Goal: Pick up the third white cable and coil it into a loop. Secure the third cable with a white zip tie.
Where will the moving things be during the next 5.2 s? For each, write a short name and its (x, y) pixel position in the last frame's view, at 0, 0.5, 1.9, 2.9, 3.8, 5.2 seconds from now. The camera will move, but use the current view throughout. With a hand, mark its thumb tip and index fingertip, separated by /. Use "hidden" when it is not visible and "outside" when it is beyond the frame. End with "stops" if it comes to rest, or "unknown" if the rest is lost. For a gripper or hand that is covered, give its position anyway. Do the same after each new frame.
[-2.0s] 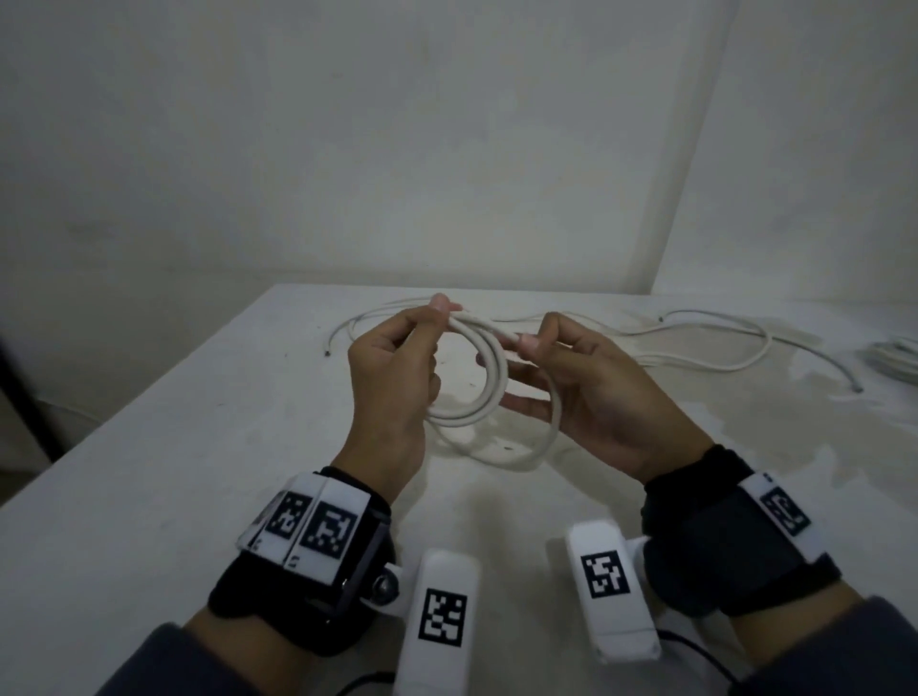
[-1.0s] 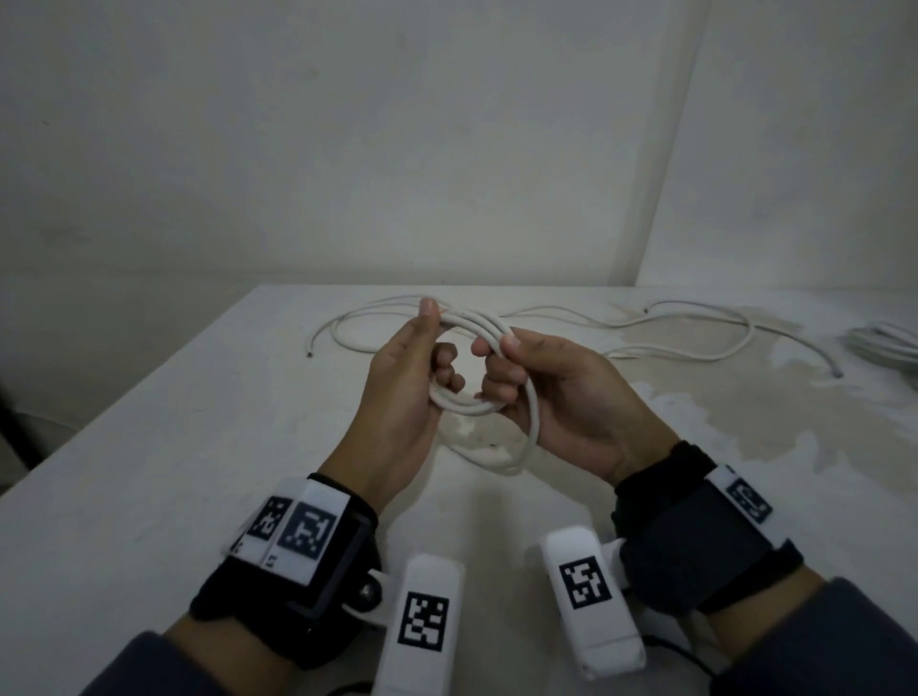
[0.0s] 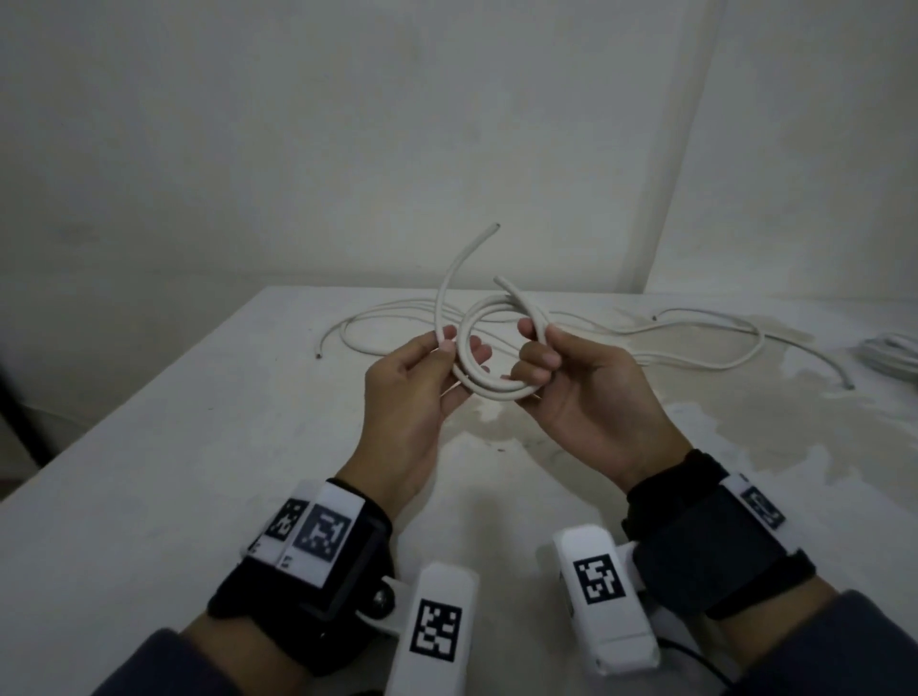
white cable (third): (493, 339) (490, 356) (485, 396) (482, 410) (514, 450) (621, 472)
left hand: (454, 344)/(469, 328) (448, 326)/(476, 311) (465, 342)/(500, 332) (459, 341)/(458, 365) (484, 416)/(492, 404) (604, 404)/(606, 419)
right hand: (545, 326)/(522, 324) (531, 336)/(511, 305) (496, 351)/(505, 353) (512, 351)/(499, 351) (512, 416)/(514, 409) outside

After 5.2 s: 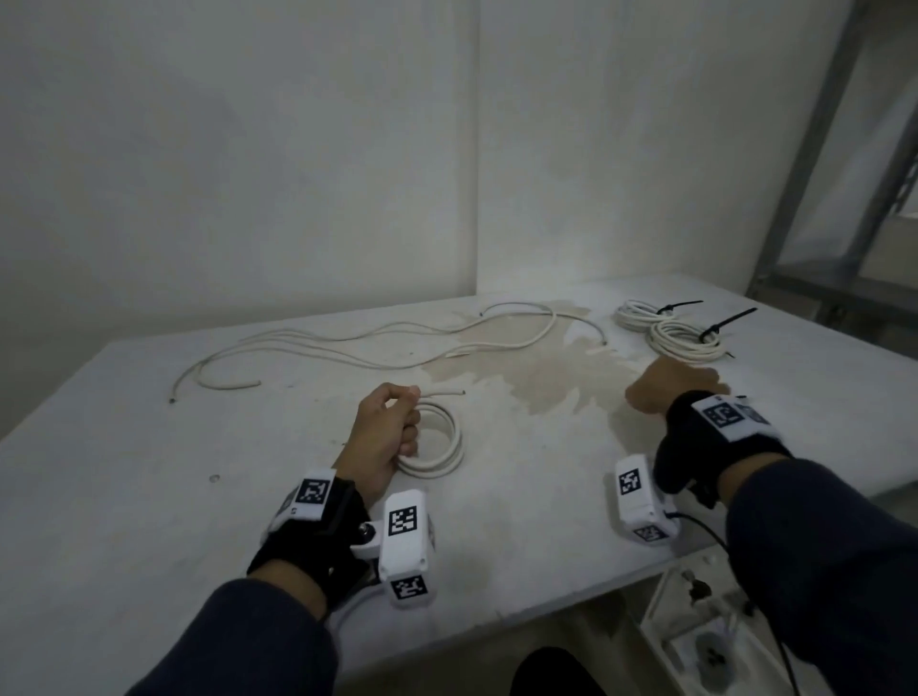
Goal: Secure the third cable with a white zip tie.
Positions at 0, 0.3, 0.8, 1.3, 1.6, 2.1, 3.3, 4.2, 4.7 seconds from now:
white cable (third): (430, 438) (431, 438) (431, 440) (413, 442) (364, 451) (352, 440) (365, 443) (363, 432) (364, 434)
white zip tie: hidden hidden hidden (518, 369) (361, 401) (359, 376) (365, 378) (366, 385) (363, 393)
left hand: (414, 391)/(412, 401) (415, 391)/(413, 402) (416, 391)/(412, 402) (394, 399)/(391, 401) (351, 401)/(354, 405) (338, 394)/(349, 395) (349, 393)/(365, 398) (342, 378)/(362, 373) (345, 374)/(364, 377)
right hand: (633, 402)/(659, 391) (621, 402)/(625, 401) (622, 407)/(632, 396) (510, 362)/(505, 361) (366, 383)/(369, 383) (352, 404)/(357, 393) (357, 414)/(365, 405) (356, 360)/(352, 336) (348, 376)/(341, 363)

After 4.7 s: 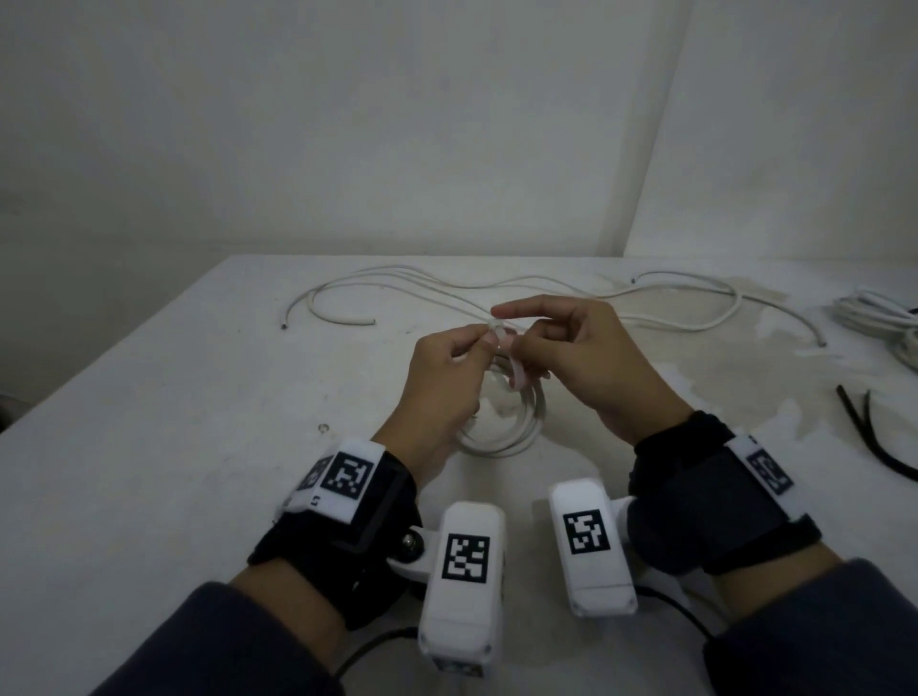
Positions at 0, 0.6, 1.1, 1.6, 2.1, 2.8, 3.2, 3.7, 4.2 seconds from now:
white cable (third): (502, 410) (504, 409) (506, 411) (506, 412) (505, 414) (509, 415) (521, 428) (532, 441) (518, 433)
white zip tie: (512, 359) (514, 359) (514, 356) (509, 360) (506, 352) (511, 352) (525, 360) (548, 350) (527, 341)
left hand: (491, 329)/(511, 337) (494, 331)/(518, 329) (497, 329)/(523, 326) (499, 332)/(522, 323) (496, 334)/(522, 336) (502, 334)/(527, 335) (517, 347)/(547, 358) (521, 361)/(547, 383) (504, 355)/(526, 387)
right hand: (499, 333)/(491, 314) (503, 337)/(498, 323) (507, 328)/(507, 323) (499, 345)/(502, 321) (497, 358)/(512, 330) (502, 345)/(515, 338) (528, 315)/(524, 340) (562, 301)/(560, 313) (517, 323)/(515, 327)

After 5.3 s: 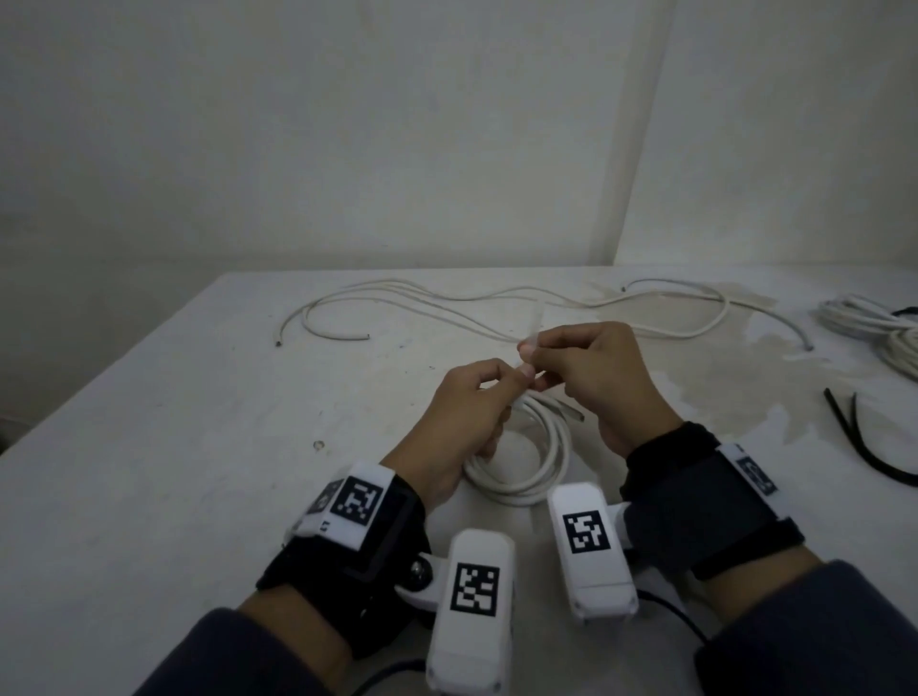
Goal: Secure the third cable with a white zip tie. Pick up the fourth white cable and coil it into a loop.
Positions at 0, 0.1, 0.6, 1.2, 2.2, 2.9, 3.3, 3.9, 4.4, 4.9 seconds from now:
white cable (third): (522, 448) (523, 449) (515, 446) (525, 439) (810, 349) (822, 348) stops
white zip tie: (532, 344) (533, 346) (533, 341) (541, 334) (841, 323) hidden hidden hidden hidden hidden
white cable (fourth): (509, 340) (509, 340) (509, 340) (509, 340) (509, 340) (585, 351) (485, 401) (428, 456) (444, 428) (486, 414)
left hand: (529, 364)/(527, 401) (530, 364)/(527, 399) (522, 359)/(516, 385) (516, 375)/(536, 391) (591, 352)/(573, 322) (598, 337)/(612, 325) (455, 382)/(469, 330) (347, 289)/(364, 267) (378, 250)/(313, 228) (480, 360)/(483, 425)
right hand: (525, 352)/(522, 358) (526, 351)/(525, 358) (521, 345)/(519, 350) (522, 365)/(530, 354) (843, 315)/(864, 327) (753, 249)/(756, 297) (708, 320)/(685, 317) (658, 327)/(647, 343) (652, 313)/(640, 308) (634, 322)/(637, 308)

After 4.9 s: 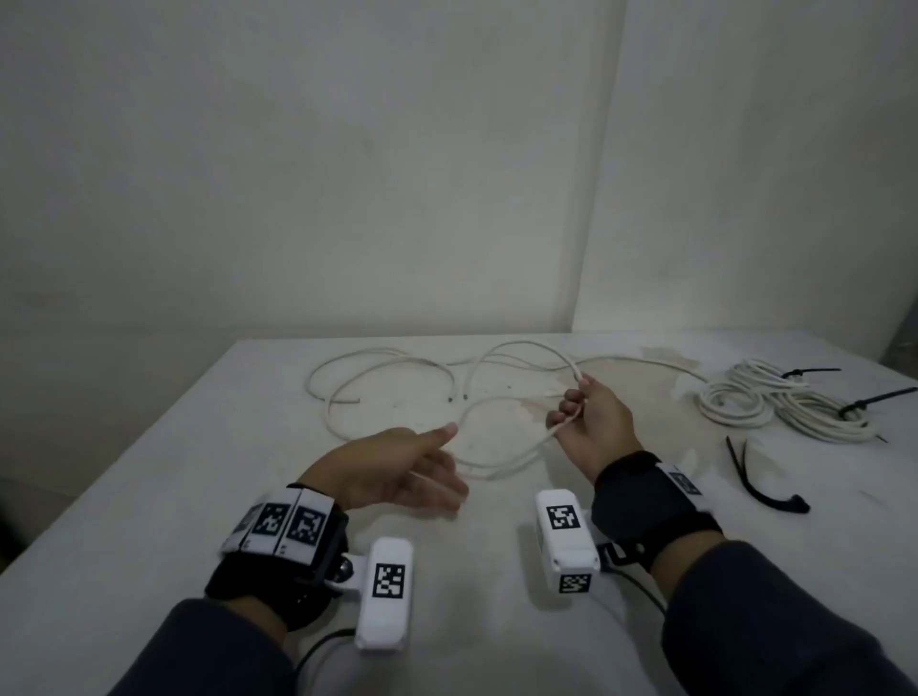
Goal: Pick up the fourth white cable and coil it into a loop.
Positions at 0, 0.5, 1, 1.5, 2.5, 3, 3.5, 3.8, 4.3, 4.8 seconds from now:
white cable (fourth): (466, 464) (416, 436) (391, 439) (406, 428) (399, 451) (401, 432) (415, 438) (423, 423) (433, 438) (437, 436)
left hand: (457, 422)/(460, 471) (399, 414)/(413, 399) (379, 401)/(386, 399) (445, 439)/(447, 431) (413, 408)/(414, 420) (439, 434)/(437, 429) (389, 400)/(405, 401) (410, 402)/(434, 401) (426, 394)/(443, 414) (424, 397)/(437, 415)
right hand: (574, 389)/(574, 379) (528, 399)/(528, 397) (477, 378)/(483, 394) (458, 399)/(480, 399) (437, 443)/(445, 376) (452, 388)/(437, 393) (470, 378)/(448, 395) (446, 390)/(457, 408) (434, 392)/(422, 375) (436, 421)/(436, 403)

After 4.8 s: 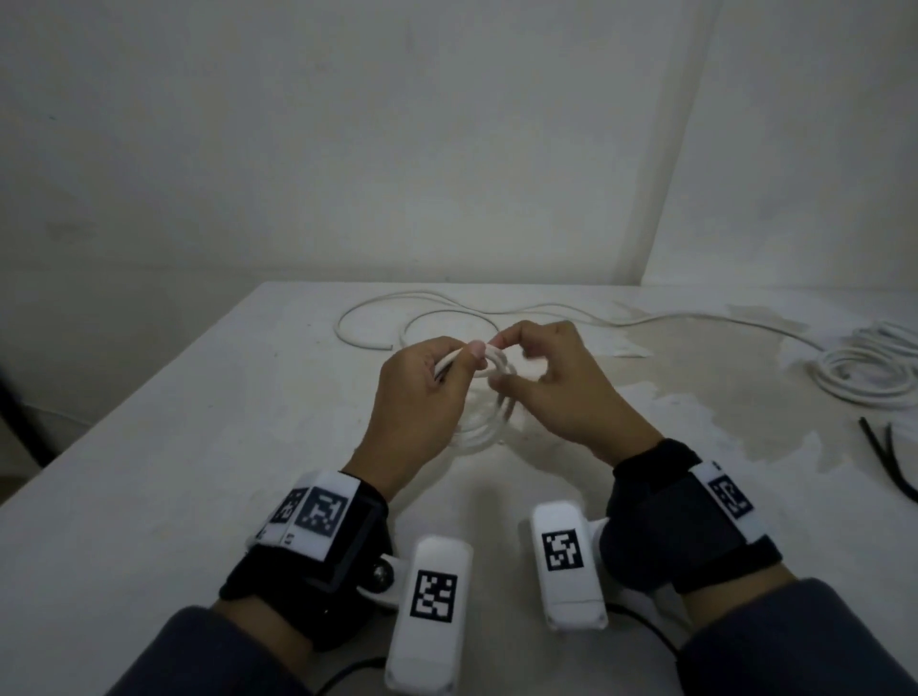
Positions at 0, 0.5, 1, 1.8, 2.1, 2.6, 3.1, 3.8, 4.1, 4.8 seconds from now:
white cable (fourth): (479, 395) (466, 397) (472, 389) (481, 387) (476, 381) (511, 361) (500, 355) (490, 358) (481, 369) (480, 373)
left hand: (476, 342)/(493, 366) (423, 326)/(449, 349) (444, 335)/(471, 357) (480, 350)/(490, 370) (466, 333)/(478, 351) (450, 331)/(468, 359) (462, 367)/(467, 344) (456, 332)/(494, 328) (451, 330)/(460, 354) (478, 330)/(464, 363)
right hand: (488, 375)/(490, 352) (490, 360)/(519, 393) (486, 380)/(493, 362) (488, 391)/(487, 332) (486, 370)/(488, 375) (558, 307)/(537, 330) (556, 322)/(532, 338) (502, 328)/(502, 300) (483, 337)/(482, 285) (519, 319)/(519, 309)

